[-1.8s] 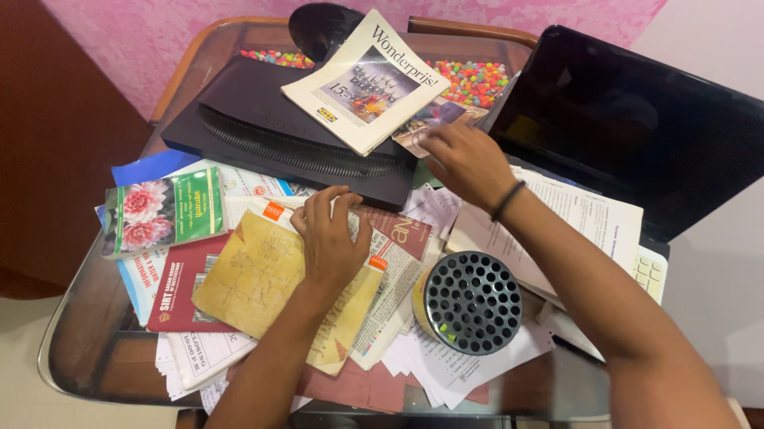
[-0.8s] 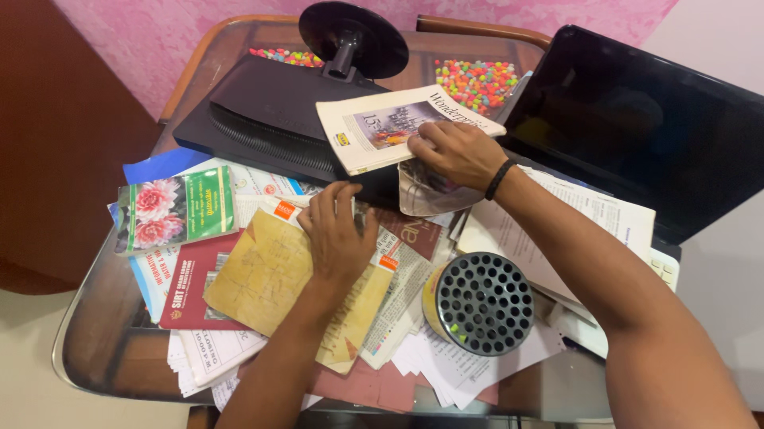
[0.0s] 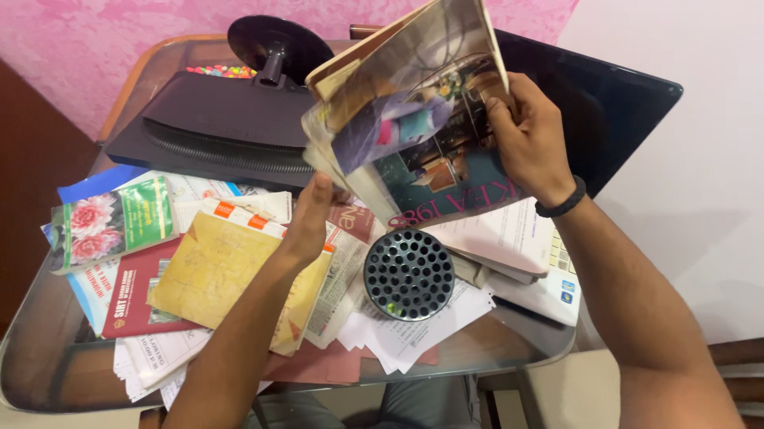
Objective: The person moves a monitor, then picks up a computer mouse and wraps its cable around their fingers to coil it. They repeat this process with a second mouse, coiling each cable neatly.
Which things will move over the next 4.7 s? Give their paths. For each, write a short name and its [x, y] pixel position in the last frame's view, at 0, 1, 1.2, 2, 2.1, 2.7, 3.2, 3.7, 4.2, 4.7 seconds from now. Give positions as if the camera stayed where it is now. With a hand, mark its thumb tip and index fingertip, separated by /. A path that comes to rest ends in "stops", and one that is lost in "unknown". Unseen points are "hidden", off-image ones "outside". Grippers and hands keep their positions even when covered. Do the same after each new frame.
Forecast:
stack of IKEA catalogs: [412, 119] [480, 156] [483, 158] [474, 169] [464, 163] [476, 191] [466, 188] [468, 184] [459, 194] [468, 196]
left hand: [321, 174]/[348, 183] [433, 130]/[434, 113] [435, 136]/[438, 123] [434, 141]/[434, 122] [428, 133]/[427, 116] [430, 196]/[407, 152] [430, 212]/[403, 165] [410, 197]/[370, 172] [407, 202]/[388, 179] [401, 183]/[398, 181]
right hand: [490, 101]/[480, 86] [532, 164]/[537, 139] [522, 163]/[533, 142] [525, 158]/[526, 143] [504, 173]/[515, 149] [524, 173]/[523, 144] [474, 242]/[475, 199] [547, 151]/[550, 143] [481, 230]/[478, 207] [472, 269]/[464, 242]

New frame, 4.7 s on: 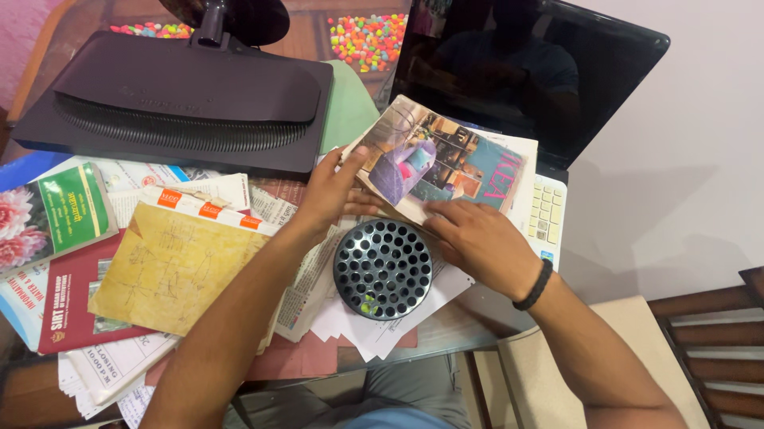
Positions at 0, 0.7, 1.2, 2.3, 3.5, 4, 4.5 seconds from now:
stack of IKEA catalogs: [436, 167] [470, 165] [484, 153] stops
black computer monitor: [179, 95] [179, 95] [185, 93] [174, 73] outside outside outside
left hand: [360, 157]/[359, 154] [243, 157]/[233, 145] [50, 107]/[24, 105] [26, 128]/[34, 125] outside outside [84, 37]/outside
right hand: [439, 248]/[429, 219] [400, 218]/[394, 199] [268, 191]/[247, 155] [292, 108]/[264, 86] outside outside [167, 59]/[162, 26]

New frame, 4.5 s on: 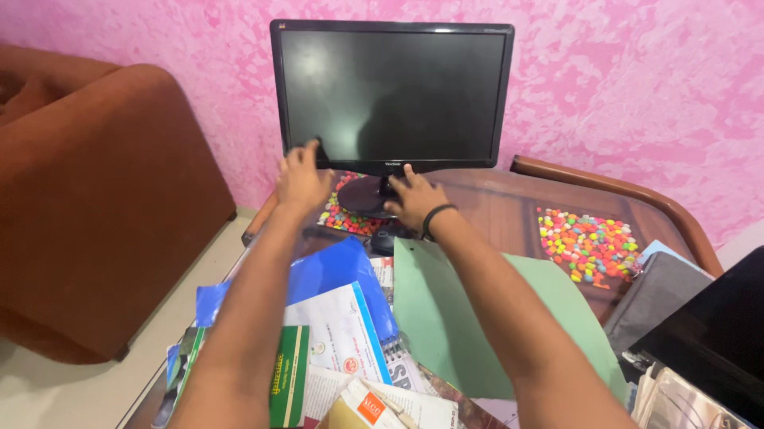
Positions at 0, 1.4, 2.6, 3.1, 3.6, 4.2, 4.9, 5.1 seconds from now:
black computer monitor: [392, 98] [397, 100] [400, 117] [397, 121] [399, 124] [400, 128] [396, 140] [396, 140]
black wired mouse: [384, 240] [384, 240] [384, 240] [384, 240] [384, 240] [389, 233] [382, 222] [390, 193]
left hand: [330, 173]/[313, 139] [315, 187]/[298, 157] [316, 187]/[292, 152] [313, 185]/[297, 157] [328, 186]/[301, 155] [326, 186]/[301, 157] [360, 184]/[348, 184] [365, 189]/[355, 185]
right hand: [385, 206]/[391, 176] [394, 213]/[407, 227] [403, 219]/[400, 210] [396, 218]/[398, 213] [391, 220]/[409, 217] [391, 225]/[409, 216] [372, 235]/[393, 203] [381, 197]/[404, 160]

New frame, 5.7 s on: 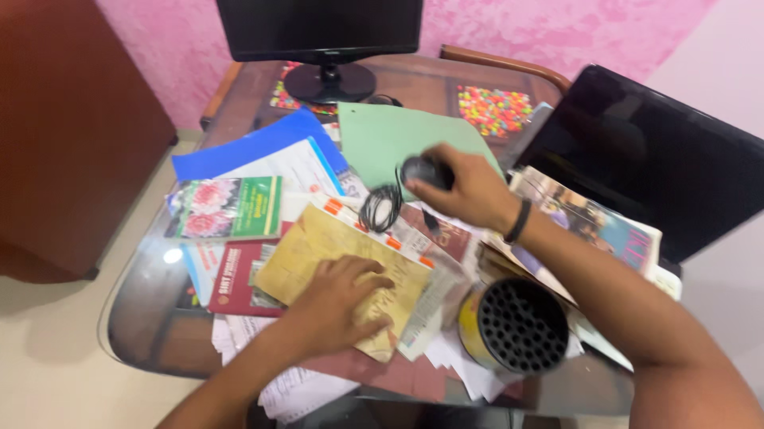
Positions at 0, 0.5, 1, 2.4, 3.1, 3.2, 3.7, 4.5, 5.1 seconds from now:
black wired mouse: [427, 174] [511, 240] [617, 211] [463, 286] [465, 324] [469, 326] [477, 329] [469, 335] [445, 304]
yellow can with black perforated lid: [513, 325] [513, 325] [476, 289] [348, 160] stops
left hand: [385, 325]/[387, 287] [474, 382]/[476, 300] [473, 346]/[469, 263] [417, 223]/[413, 213] [438, 267]/[433, 260] [440, 270]/[435, 261] [435, 261]/[429, 243] [414, 263]/[414, 244] [425, 278]/[430, 250]
right hand: [411, 185]/[424, 158] [502, 234]/[503, 213] [614, 194]/[609, 172] [479, 251]/[443, 253] [441, 293]/[449, 267] [447, 290]/[451, 270] [451, 278]/[452, 261] [444, 287]/[443, 271] [441, 302]/[442, 290]

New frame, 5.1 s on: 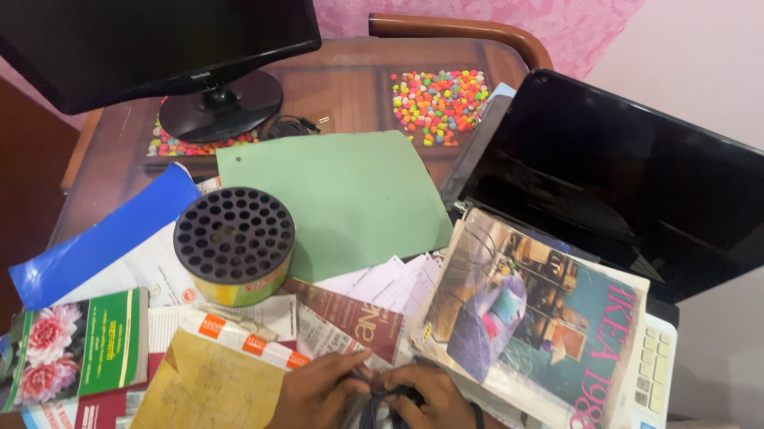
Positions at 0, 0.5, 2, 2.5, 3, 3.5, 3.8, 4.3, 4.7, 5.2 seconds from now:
black wired mouse: [394, 408] hidden outside outside outside outside outside outside outside outside
left hand: [364, 386]/[365, 352] [370, 393]/[356, 376] [380, 385]/[377, 362] [375, 378]/[374, 368] [364, 365]/[366, 353] [364, 370]/[365, 357] [356, 390]/[361, 360] [325, 411]/[341, 375] outside outside/[288, 408]
right hand: [392, 399]/[392, 385] [394, 401]/[397, 394] [398, 407]/[401, 411] [396, 421]/[397, 419] [385, 428]/[390, 420] [437, 355]/[436, 338] [420, 375]/[425, 354] [396, 400]/[407, 345] outside/[362, 419] [453, 357]/[447, 321]

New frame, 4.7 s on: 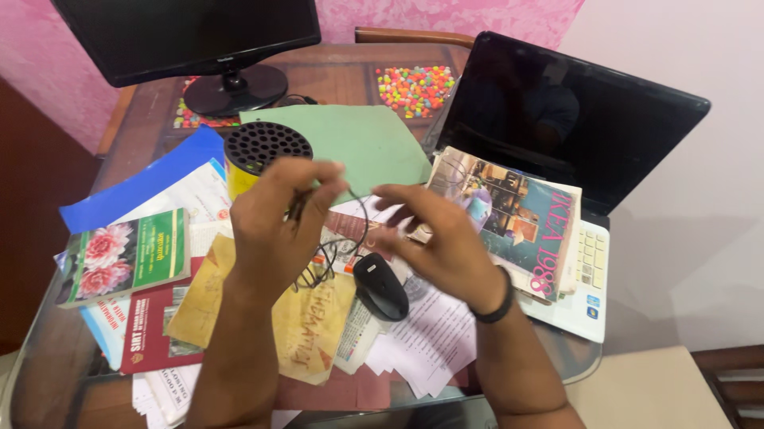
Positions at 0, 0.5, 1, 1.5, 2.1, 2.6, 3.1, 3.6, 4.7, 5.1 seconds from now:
black wired mouse: [381, 287] [388, 280] [385, 280] [393, 284] [393, 284] [395, 290] [396, 283] [400, 295] [403, 291] [402, 288]
left hand: [342, 182]/[336, 168] [329, 204]/[328, 179] [352, 211]/[348, 177] [332, 212]/[342, 206] [341, 229]/[347, 186] [353, 230]/[351, 199] [330, 223]/[334, 210] [342, 227]/[348, 213] [361, 215]/[372, 213] [372, 222]/[384, 230]
right hand: [377, 238]/[379, 198] [439, 176]/[433, 149] [378, 220]/[366, 210] [371, 230]/[375, 184] [366, 235]/[371, 207] [364, 255]/[354, 235] [368, 290]/[345, 275] [373, 258]/[354, 255] [409, 255]/[384, 260] [432, 228]/[406, 225]

